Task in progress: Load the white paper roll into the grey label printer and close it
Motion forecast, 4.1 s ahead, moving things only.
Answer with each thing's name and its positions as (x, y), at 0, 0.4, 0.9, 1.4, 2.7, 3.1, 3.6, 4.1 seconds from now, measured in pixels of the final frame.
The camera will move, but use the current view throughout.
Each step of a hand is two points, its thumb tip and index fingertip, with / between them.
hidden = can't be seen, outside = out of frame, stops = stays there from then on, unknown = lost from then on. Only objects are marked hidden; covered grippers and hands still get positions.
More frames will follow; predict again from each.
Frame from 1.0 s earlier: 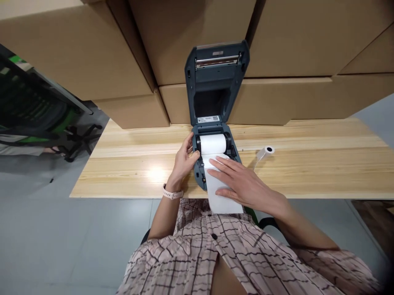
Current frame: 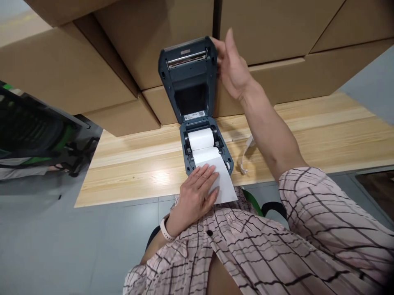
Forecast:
grey label printer with hinged lid: (198, 121) (205, 141) (206, 147) (206, 149) (206, 148) (201, 124) (196, 121) (196, 121)
left hand: (216, 188)/(223, 173) (169, 177)/(171, 167) (194, 162)/(182, 145) (204, 190)/(201, 194) (182, 174)/(180, 157) (176, 132)/(174, 128) (191, 148)/(183, 132) (187, 152)/(184, 132)
right hand: (227, 23)/(203, 42) (226, 125)/(204, 129) (216, 156)/(216, 128) (219, 153)/(217, 137) (238, 163)/(227, 143) (215, 93)/(213, 55) (200, 106)/(199, 84) (209, 150)/(183, 126)

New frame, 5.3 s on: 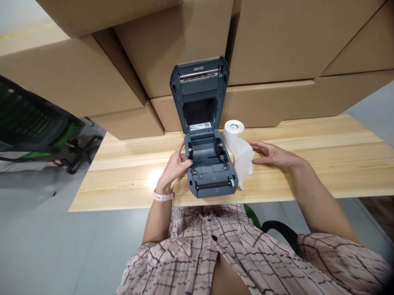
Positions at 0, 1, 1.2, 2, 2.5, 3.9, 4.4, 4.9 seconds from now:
grey label printer with hinged lid: (204, 134) (204, 134) (204, 134) (204, 134) (204, 134) (211, 162) (210, 162) (209, 165)
left hand: (192, 163)/(189, 140) (193, 163)/(189, 140) (193, 161)/(187, 140) (195, 160)/(187, 140) (198, 183)/(205, 168) (202, 176)/(184, 154) (202, 191)/(183, 171) (213, 200)/(220, 204)
right hand: (253, 163)/(243, 145) (210, 166)/(199, 159) (202, 167)/(194, 159) (203, 164)/(198, 162) (208, 161)/(196, 159) (222, 172)/(217, 148) (224, 170)/(233, 142) (225, 178)/(214, 168)

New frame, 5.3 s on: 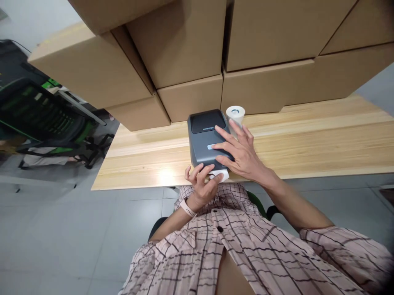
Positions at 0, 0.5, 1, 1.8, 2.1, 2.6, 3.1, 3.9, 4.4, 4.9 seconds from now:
grey label printer with hinged lid: (209, 141) (211, 133) (205, 118) stops
large white paper roll: (235, 116) (235, 116) (235, 116) (235, 116) (235, 116) (235, 116) (225, 124) (208, 137) (207, 133) (207, 133)
small white paper roll: hidden (210, 143) (210, 143) (262, 123) (264, 126) (258, 132) stops
left hand: (215, 176)/(222, 177) (211, 176)/(211, 164) (203, 139)/(193, 121) (198, 141)/(190, 120) (198, 140)/(189, 121) (198, 140)/(188, 121) (198, 141)/(190, 120) (198, 141)/(189, 119) (198, 141)/(191, 120) (197, 141)/(192, 123)
right hand: (216, 156)/(211, 150) (222, 129)/(223, 78) (202, 74)/(208, 18) (259, 126)/(246, 110) (266, 129)/(265, 120) (252, 123)/(243, 106) unknown

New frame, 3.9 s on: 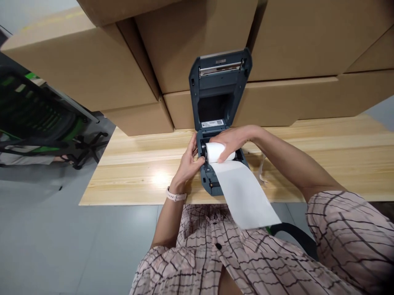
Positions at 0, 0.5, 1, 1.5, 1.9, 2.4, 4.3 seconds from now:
grey label printer with hinged lid: (217, 129) (217, 129) (217, 129) (217, 129) (214, 127) (224, 153) (226, 165)
left hand: (208, 157)/(197, 131) (209, 157)/(200, 132) (206, 155)/(202, 135) (232, 192)/(238, 172) (237, 202)/(248, 182) (228, 220)/(243, 216) (196, 198)/(195, 198)
right hand: (219, 165)/(218, 152) (223, 175)/(211, 163) (224, 185)/(213, 173) (253, 174)/(241, 168) (263, 34)/(231, 44) (263, 151)/(232, 142) (230, 176)/(226, 170)

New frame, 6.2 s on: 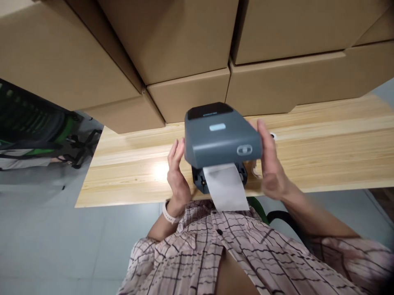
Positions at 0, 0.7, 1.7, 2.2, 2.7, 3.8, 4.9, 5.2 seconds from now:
grey label printer with hinged lid: (219, 143) (209, 123) stops
large white paper roll: hidden (211, 145) (247, 118) (241, 122) stops
small white paper roll: (273, 137) (273, 137) (273, 137) (273, 137) (349, 176) (210, 153) (213, 155) (214, 155)
left hand: (172, 172)/(183, 144) (197, 153)/(191, 140) (194, 154)/(192, 138) (194, 155)/(193, 138) (195, 156)/(195, 138) (199, 152)/(192, 136) (210, 157)/(212, 155) (212, 158)/(213, 153)
right hand: (264, 178)/(253, 121) (214, 85)/(223, 36) (242, 127)/(241, 90) (270, 135)/(260, 115) (294, 167)/(240, 147) (209, 170)/(197, 150) (209, 171)/(196, 139) (210, 173)/(196, 141)

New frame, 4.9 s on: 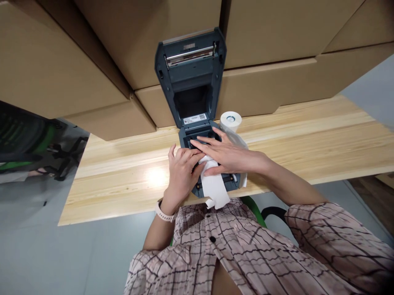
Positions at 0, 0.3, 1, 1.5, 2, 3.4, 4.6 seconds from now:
grey label printer with hinged lid: (199, 125) (199, 125) (199, 125) (204, 126) (206, 152) (201, 127) (201, 127)
left hand: (203, 160)/(205, 157) (205, 161)/(206, 156) (223, 201)/(222, 185) (225, 228)/(227, 210) (196, 172)/(174, 150) (211, 202)/(208, 196) (195, 154)/(181, 135)
right hand: (203, 174)/(188, 143) (204, 177)/(189, 145) (231, 52)/(228, 24) (259, 53)/(220, 68) (227, 171)/(232, 134) (217, 177)/(209, 171) (204, 149)/(205, 153)

